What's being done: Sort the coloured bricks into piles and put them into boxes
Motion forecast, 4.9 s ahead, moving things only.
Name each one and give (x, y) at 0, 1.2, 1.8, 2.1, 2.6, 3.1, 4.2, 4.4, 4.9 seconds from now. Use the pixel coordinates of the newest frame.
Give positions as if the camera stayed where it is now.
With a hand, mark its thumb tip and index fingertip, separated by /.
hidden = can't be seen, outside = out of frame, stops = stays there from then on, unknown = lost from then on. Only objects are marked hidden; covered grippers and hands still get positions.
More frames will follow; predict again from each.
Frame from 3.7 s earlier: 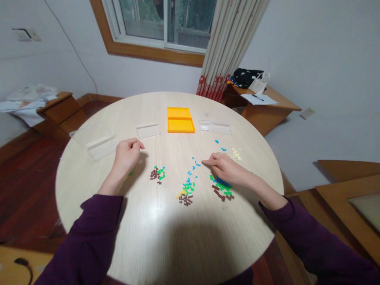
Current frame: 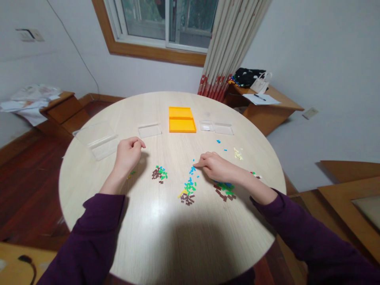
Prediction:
small blue brick: (219, 142) (219, 142) (219, 142) (219, 142) (219, 142) (216, 144) (201, 168) hidden hidden
right hand: (204, 166)/(194, 170) (212, 164)/(202, 164) (208, 167)/(198, 169) (203, 176)/(191, 181) (229, 144)/(220, 141) (227, 150)/(218, 150) (219, 164)/(206, 159) (221, 164)/(209, 162) (208, 176)/(197, 177)

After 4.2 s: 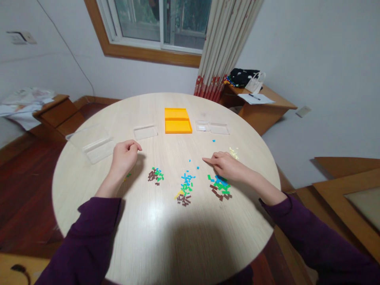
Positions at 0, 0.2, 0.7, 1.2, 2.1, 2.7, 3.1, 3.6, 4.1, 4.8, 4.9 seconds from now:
small blue brick: (214, 141) (214, 141) (214, 141) (214, 141) (214, 141) (213, 140) (212, 140) (190, 160) hidden hidden hidden
right hand: (215, 163)/(202, 160) (217, 163)/(206, 162) (205, 176)/(194, 177) (216, 165)/(208, 168) (238, 157)/(234, 162) (220, 144)/(211, 140) (220, 146)/(212, 140) (202, 164)/(192, 164) (193, 171)/(186, 175) (195, 184)/(176, 180) (195, 186)/(177, 180)

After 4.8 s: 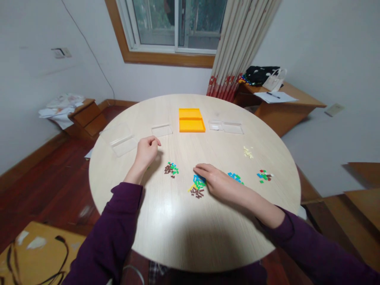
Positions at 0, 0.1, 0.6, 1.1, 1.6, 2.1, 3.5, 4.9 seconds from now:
pile of larger blue, green and brown bricks: (235, 179) (235, 179) (239, 186) (236, 187) (230, 181) (233, 179) (234, 184) (234, 184)
left hand: (155, 144)/(160, 147) (157, 145)/(162, 147) (196, 199)/(196, 174) (210, 194)/(209, 177) (211, 193)/(212, 190) (181, 180)/(185, 176) (145, 173)/(146, 162) (175, 170)/(179, 168)
right hand: (208, 179)/(190, 175) (208, 182)/(190, 175) (241, 185)/(228, 173) (219, 192)/(214, 170) (222, 187)/(212, 178) (227, 186)/(218, 180) (223, 187)/(214, 182) (249, 186)/(240, 185)

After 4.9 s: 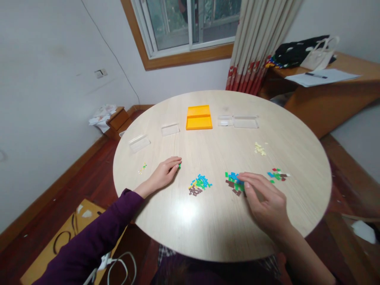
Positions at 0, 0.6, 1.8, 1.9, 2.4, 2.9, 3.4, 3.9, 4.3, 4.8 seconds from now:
pile of blue, green, yellow and brown bricks: (199, 184) (204, 187) hidden hidden hidden (196, 175) stops
left hand: (178, 165)/(183, 164) (210, 204)/(213, 176) (212, 179)/(214, 184) (211, 178)/(213, 183) (212, 182)/(218, 187) (217, 193)/(214, 203) (200, 176)/(203, 186) (207, 188)/(210, 194) (209, 194)/(212, 200) (207, 194)/(210, 201)
right hand: (246, 184)/(236, 181) (242, 181)/(231, 176) (272, 182)/(273, 164) (270, 180)/(269, 163) (275, 161)/(268, 156) (272, 145)/(263, 148) (225, 141)/(218, 146) (221, 144)/(212, 147) (216, 147)/(208, 149) (224, 153)/(215, 152)

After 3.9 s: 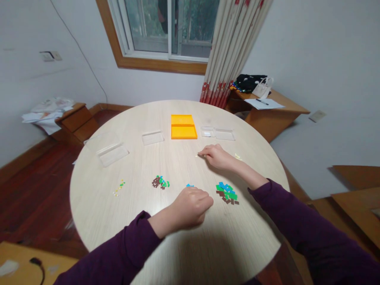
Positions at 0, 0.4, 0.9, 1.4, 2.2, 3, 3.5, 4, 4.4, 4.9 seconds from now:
left hand: (200, 204)/(203, 211) (202, 211)/(206, 217) (200, 212)/(205, 219) (210, 228)/(210, 230) (199, 199)/(202, 206) (160, 153)/(162, 152) stops
right hand: (207, 155)/(197, 157) (203, 158)/(195, 159) (211, 164)/(201, 162) (204, 165)/(196, 165) (195, 161)/(184, 161) (245, 159)/(234, 156) (244, 156)/(233, 153) (241, 153)/(230, 152) (242, 157)/(230, 157) (237, 163)/(226, 158)

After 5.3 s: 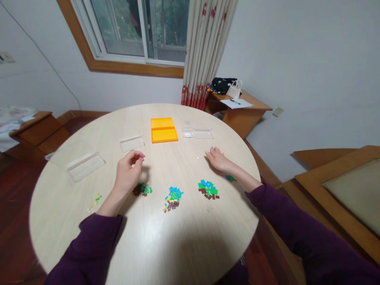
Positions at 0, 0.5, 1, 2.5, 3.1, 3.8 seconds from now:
pile of cream bricks: (209, 161) (196, 159) (181, 158) stops
left hand: (141, 159)/(143, 159) (141, 159)/(144, 159) (142, 160)/(145, 160) (146, 167)/(154, 165) (146, 185)/(161, 186) (145, 183)/(149, 190)
right hand: (204, 152)/(207, 147) (175, 149)/(171, 149) (195, 162)/(186, 163) (185, 176)/(174, 175) (194, 165)/(182, 160) (192, 168)/(181, 166)

